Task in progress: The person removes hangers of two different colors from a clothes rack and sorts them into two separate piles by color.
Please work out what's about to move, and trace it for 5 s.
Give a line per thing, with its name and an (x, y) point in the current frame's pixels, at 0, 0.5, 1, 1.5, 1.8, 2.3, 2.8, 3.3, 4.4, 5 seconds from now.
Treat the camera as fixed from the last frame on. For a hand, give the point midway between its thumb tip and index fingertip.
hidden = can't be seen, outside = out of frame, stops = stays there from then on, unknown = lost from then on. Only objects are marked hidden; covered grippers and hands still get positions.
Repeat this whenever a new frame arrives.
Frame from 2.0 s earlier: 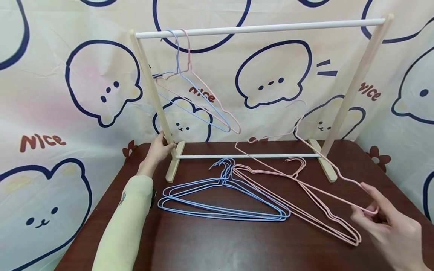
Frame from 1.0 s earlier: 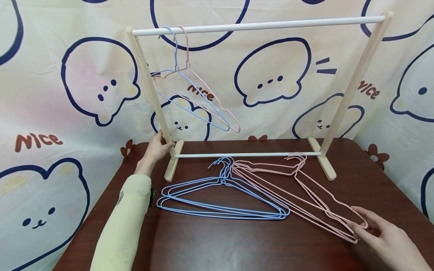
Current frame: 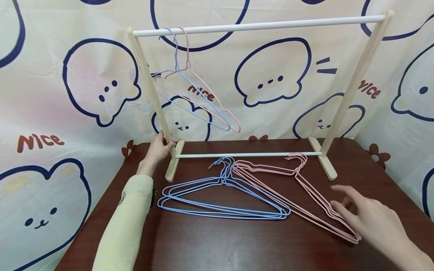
pink wire hanger: (191, 90) (191, 90) (191, 90) (191, 90) (191, 90) (191, 92) (195, 93) (207, 87) (275, 98) (289, 144)
right hand: (325, 197) (291, 168) (261, 142) (237, 127) (227, 120) (221, 119) (222, 117) (235, 113) (308, 138) (323, 175)

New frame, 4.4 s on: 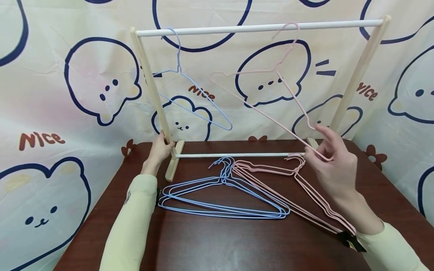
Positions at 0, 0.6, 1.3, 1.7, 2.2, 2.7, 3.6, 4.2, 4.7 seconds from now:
pink wire hanger: (276, 99) (289, 145) (299, 176) (301, 184) (298, 190) stops
right hand: (308, 138) (323, 175) (335, 203) (336, 210) (336, 218) (335, 221) (296, 185) (262, 157) (237, 134)

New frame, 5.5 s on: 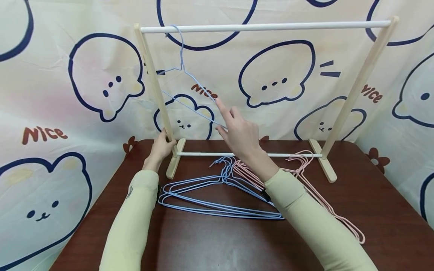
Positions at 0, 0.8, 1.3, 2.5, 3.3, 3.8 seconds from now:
blue wire hanger: (184, 94) (191, 94) (216, 87) (243, 151) (233, 188) (226, 195)
right hand: (211, 114) (223, 112) (249, 115) (279, 167) (270, 191) (270, 199)

